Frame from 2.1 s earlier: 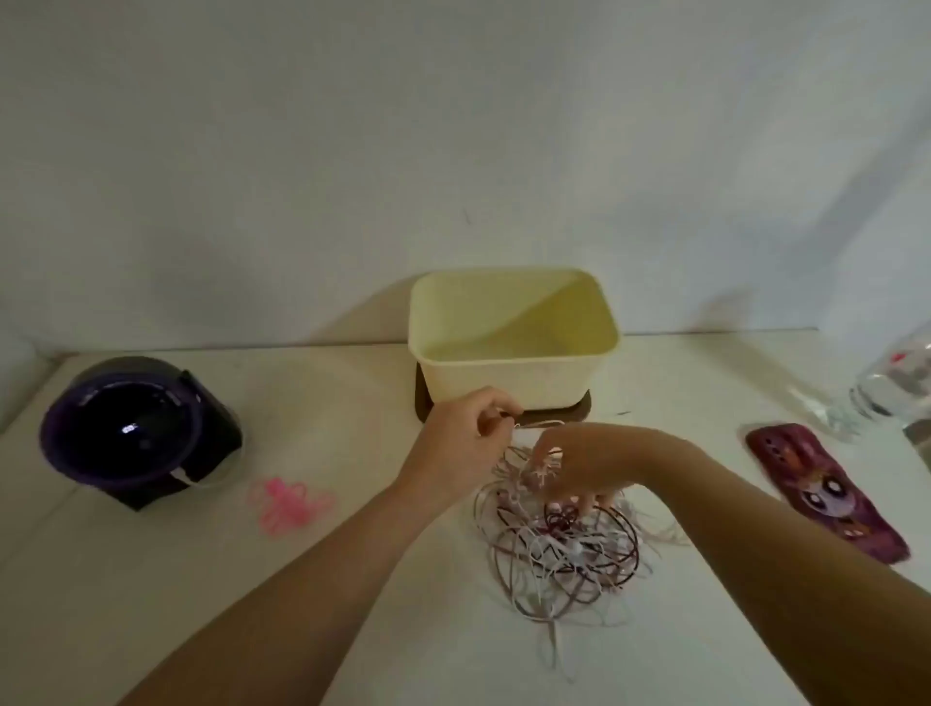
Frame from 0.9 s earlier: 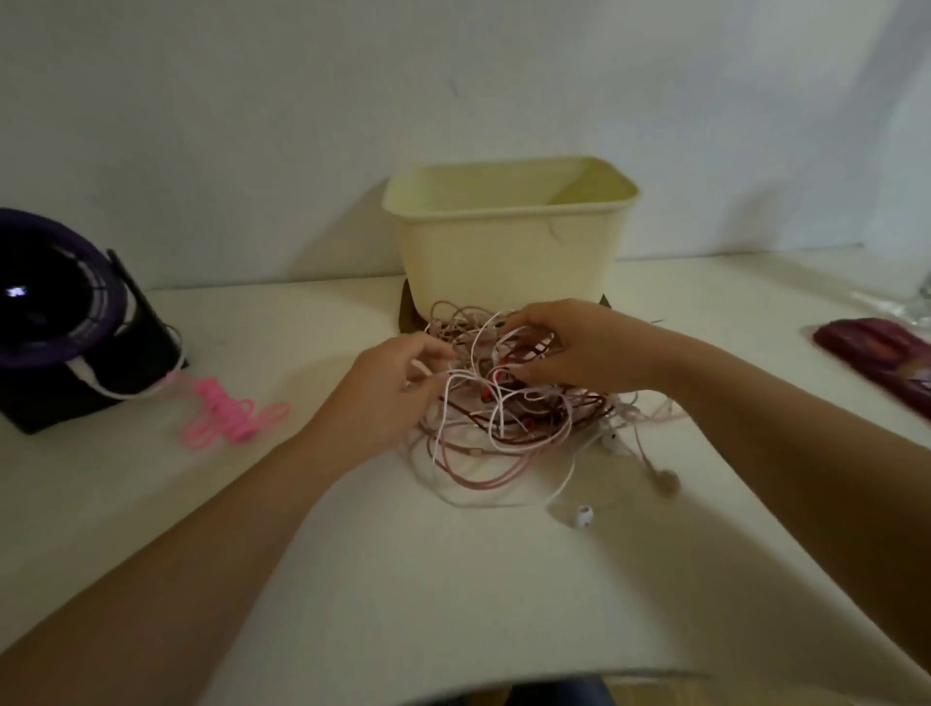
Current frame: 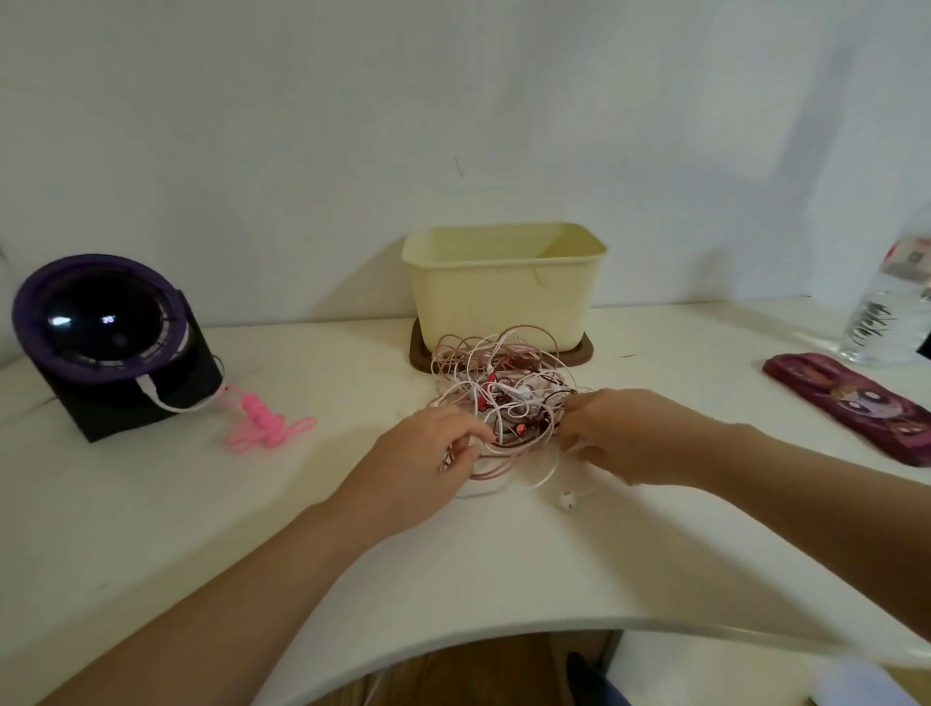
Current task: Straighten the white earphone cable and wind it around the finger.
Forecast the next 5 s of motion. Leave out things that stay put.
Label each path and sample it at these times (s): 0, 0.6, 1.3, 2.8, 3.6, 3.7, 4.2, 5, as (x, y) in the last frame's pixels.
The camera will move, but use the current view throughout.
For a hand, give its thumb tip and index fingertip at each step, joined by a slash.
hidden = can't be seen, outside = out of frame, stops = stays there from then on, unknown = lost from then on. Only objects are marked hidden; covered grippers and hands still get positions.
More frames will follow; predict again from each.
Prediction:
white wired earphones: hidden (568, 255) outside outside (611, 51) (613, 49) outside outside
tangled bundle of earphone cables: (502, 400) (512, 402) (512, 402) (427, 324) (479, 369) stops
left hand: (476, 444)/(495, 439) (482, 311)/(504, 298) outside (373, 14)/(417, 75) (388, 203)/(402, 232) (377, 226)/(399, 251) (582, 253)/(589, 246) outside
right hand: (578, 442)/(555, 446) (554, 195)/(554, 208) outside outside/(592, 20) outside/(554, 26) outside/(553, 15) outside outside

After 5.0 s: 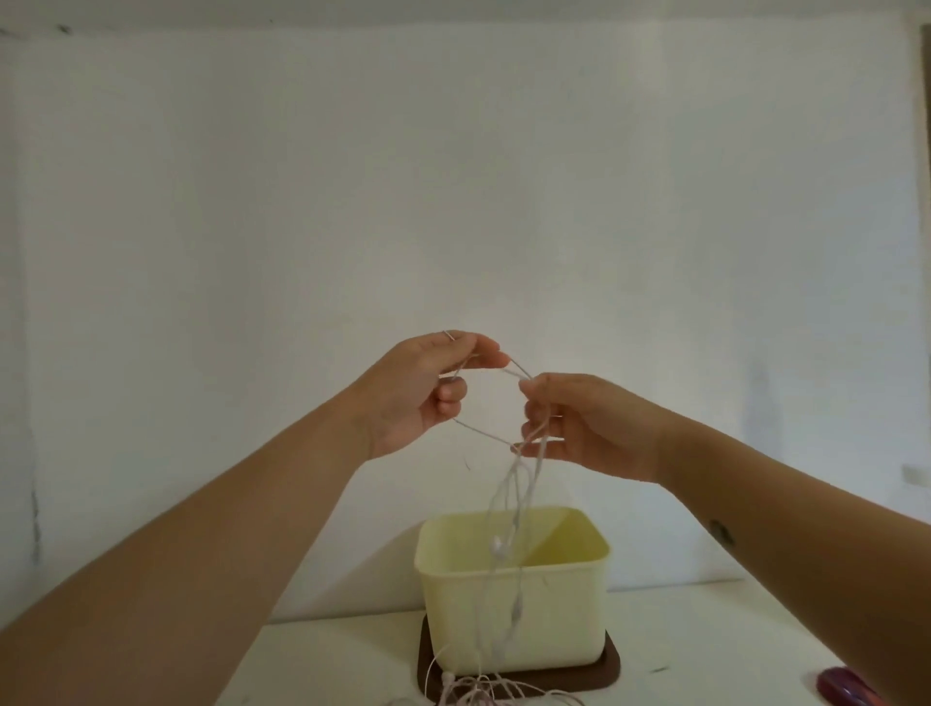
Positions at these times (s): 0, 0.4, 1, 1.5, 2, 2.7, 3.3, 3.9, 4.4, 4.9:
white wired earphones: (512, 429) (495, 369) (485, 408) (499, 377) (463, 404) (313, 468) (235, 637) (342, 689) (486, 595) (478, 527)
tangled bundle of earphone cables: (492, 693) (492, 693) (492, 693) (492, 693) (492, 693) (492, 693) (492, 693) outside outside outside
left hand: (476, 339)/(497, 353) (399, 334)/(399, 354) (370, 374)/(375, 387) (431, 400)/(449, 428) (414, 446)/(439, 423) (312, 447)/(329, 404) (284, 559)/(277, 595) (398, 642)/(393, 678) (529, 538)/(532, 568) (502, 417)/(504, 450)
right hand: (510, 395)/(526, 403) (577, 385)/(572, 404) (556, 399)/(567, 407) (537, 288)/(532, 322) (452, 327)/(474, 357) (280, 393)/(301, 430) (361, 648)/(350, 626) outside outside (456, 482)/(452, 481)

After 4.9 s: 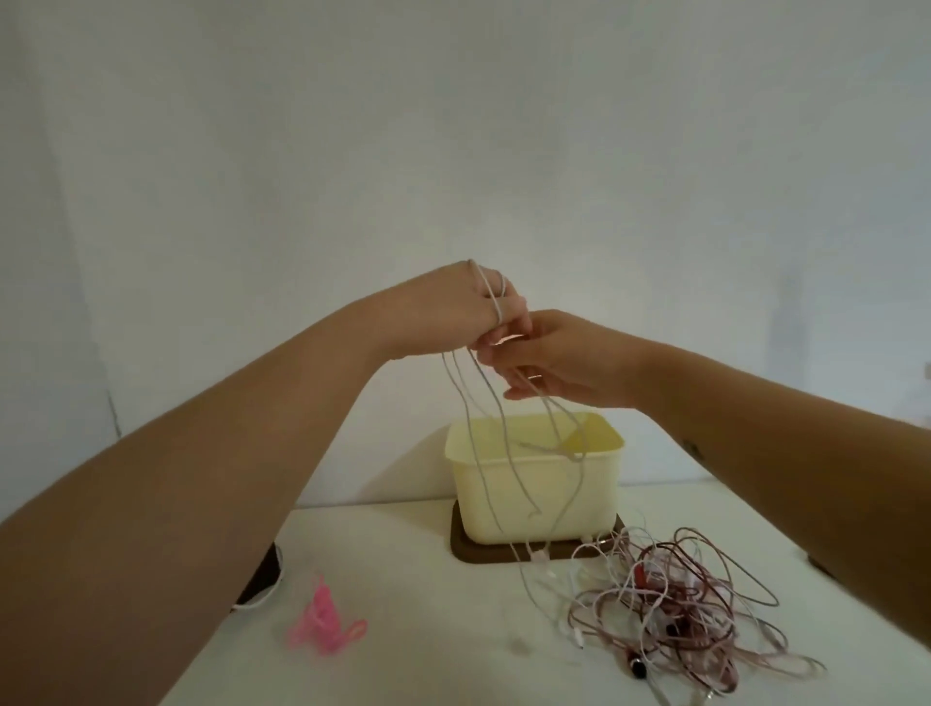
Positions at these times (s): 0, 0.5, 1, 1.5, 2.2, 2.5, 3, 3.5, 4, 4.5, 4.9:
white wired earphones: (502, 400) (482, 381) (376, 372) (431, 369) (433, 342) (383, 361) (396, 408) (412, 378) (402, 407) (393, 483) (415, 485)
left hand: (525, 301)/(526, 332) (416, 359)/(432, 388) (395, 315)/(413, 302) (464, 334)/(476, 334) (363, 311)/(377, 347) (369, 307)/(390, 311) (426, 350)/(437, 375) (401, 349)/(414, 349) (364, 390)/(377, 409) (408, 459)/(413, 487) (424, 458)/(432, 487)
right hand: (481, 363)/(477, 361) (511, 328)/(486, 335) (539, 373)/(528, 391) (430, 395)/(429, 399) (595, 377)/(560, 402) (521, 435)/(514, 453) (429, 369)/(413, 339) (434, 346)/(430, 353) (509, 375)/(505, 381) (437, 418)/(418, 399) (413, 449)/(436, 481)

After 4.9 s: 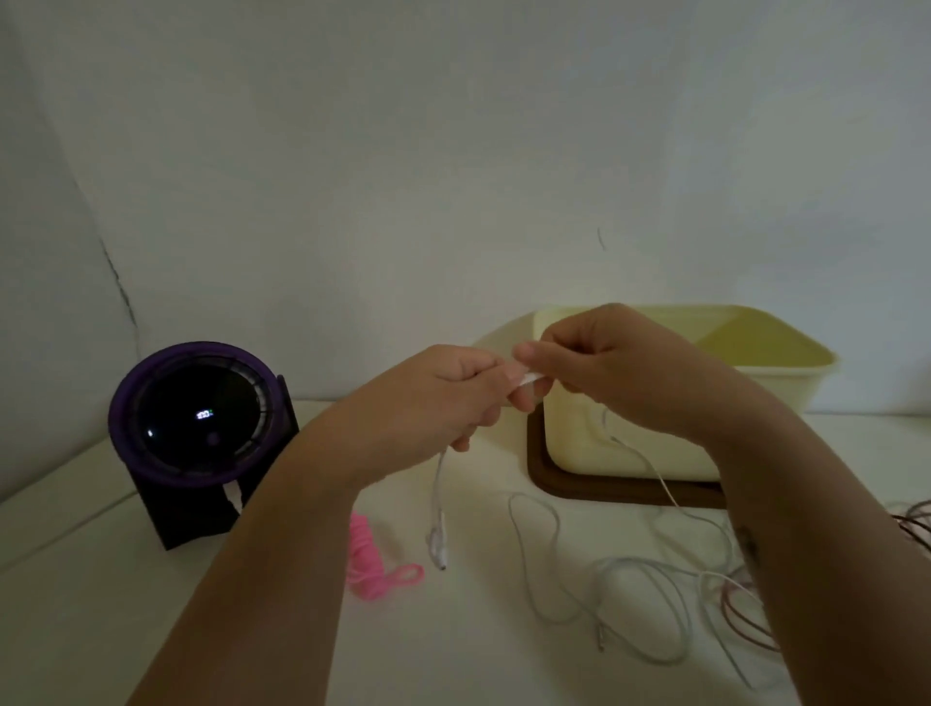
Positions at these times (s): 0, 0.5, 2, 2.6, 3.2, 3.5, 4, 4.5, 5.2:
white wired earphones: (509, 400) (498, 324) (546, 378) (566, 388) (556, 370) (474, 331) (538, 393) (547, 375) (515, 363)
left hand: (525, 358)/(537, 407) (453, 260)/(472, 281) (539, 335)/(580, 338) (563, 351)/(604, 355) (566, 334)/(616, 334) (475, 295)/(496, 273) (551, 329)/(594, 383) (539, 312)/(606, 354) (501, 305)/(560, 341)
right hand: (506, 342)/(545, 398) (581, 279)/(589, 340) (541, 311)/(553, 357) (568, 295)/(578, 344) (562, 289)/(569, 342) (502, 390)/(496, 427) (529, 351)/(554, 380) (567, 296)/(580, 339) (542, 309)/(543, 364)

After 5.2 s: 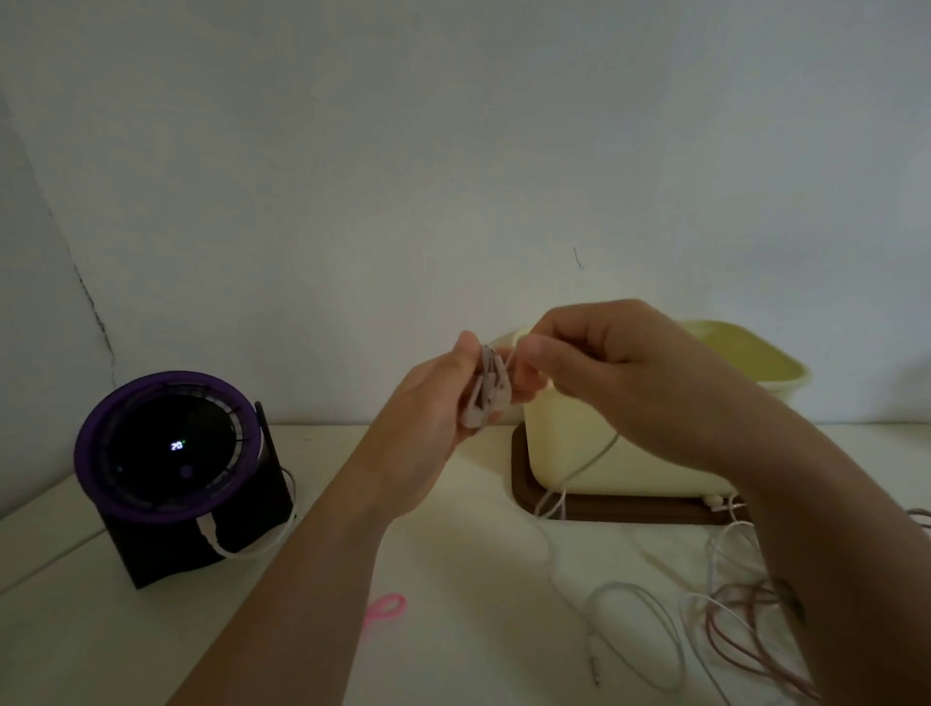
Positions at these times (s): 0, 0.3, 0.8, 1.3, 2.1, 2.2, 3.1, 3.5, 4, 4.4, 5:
white wired earphones: (489, 387) (524, 405) (443, 350) (512, 401) (484, 387) (496, 395) (469, 375) (499, 408) (522, 422) (457, 365) (476, 399)
left hand: (474, 329)/(535, 363) (516, 356)/(580, 398) (413, 294)/(475, 288) (502, 351)/(558, 387) (485, 343)/(531, 389) (502, 344)/(535, 414) (451, 325)/(504, 336) (503, 352)/(538, 399) (526, 380)/(574, 424) (434, 302)/(462, 318) (474, 344)/(504, 378)
right hand: (512, 334)/(515, 388) (540, 296)/(545, 351) (474, 414)/(478, 455) (536, 306)/(536, 360) (491, 382)/(499, 431) (509, 347)/(518, 406) (491, 414)/(495, 448) (524, 336)/(538, 385) (530, 322)/(546, 366) (497, 361)/(519, 413) (494, 388)/(491, 399)

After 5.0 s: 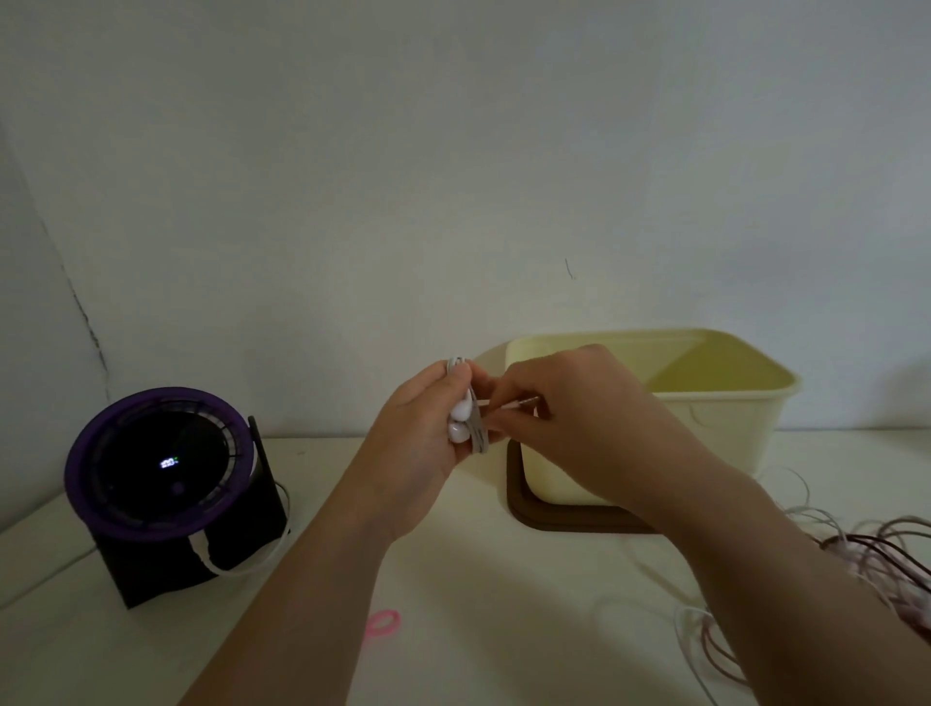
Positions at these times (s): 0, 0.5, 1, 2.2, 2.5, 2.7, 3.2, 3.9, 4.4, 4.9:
white wired earphones: (467, 412) (474, 403) (488, 424) (511, 420) (509, 412) (501, 417) (504, 439) (510, 442) (500, 395) (494, 387)
left hand: (465, 357)/(494, 391) (483, 365)/(499, 411) (495, 390)/(520, 421) (502, 385)/(523, 391) (503, 373)/(522, 377) (495, 370)/(523, 384) (517, 403)/(547, 420) (504, 401)/(517, 438) (478, 375)/(491, 418) (458, 372)/(485, 351)
right hand: (485, 401)/(482, 412) (472, 407)/(493, 357) (494, 425)/(482, 392) (503, 379)/(497, 377) (506, 371)/(500, 370) (501, 372)/(497, 370) (502, 395)/(501, 400) (514, 425)/(500, 424) (505, 369)/(503, 382) (518, 368)/(501, 361)

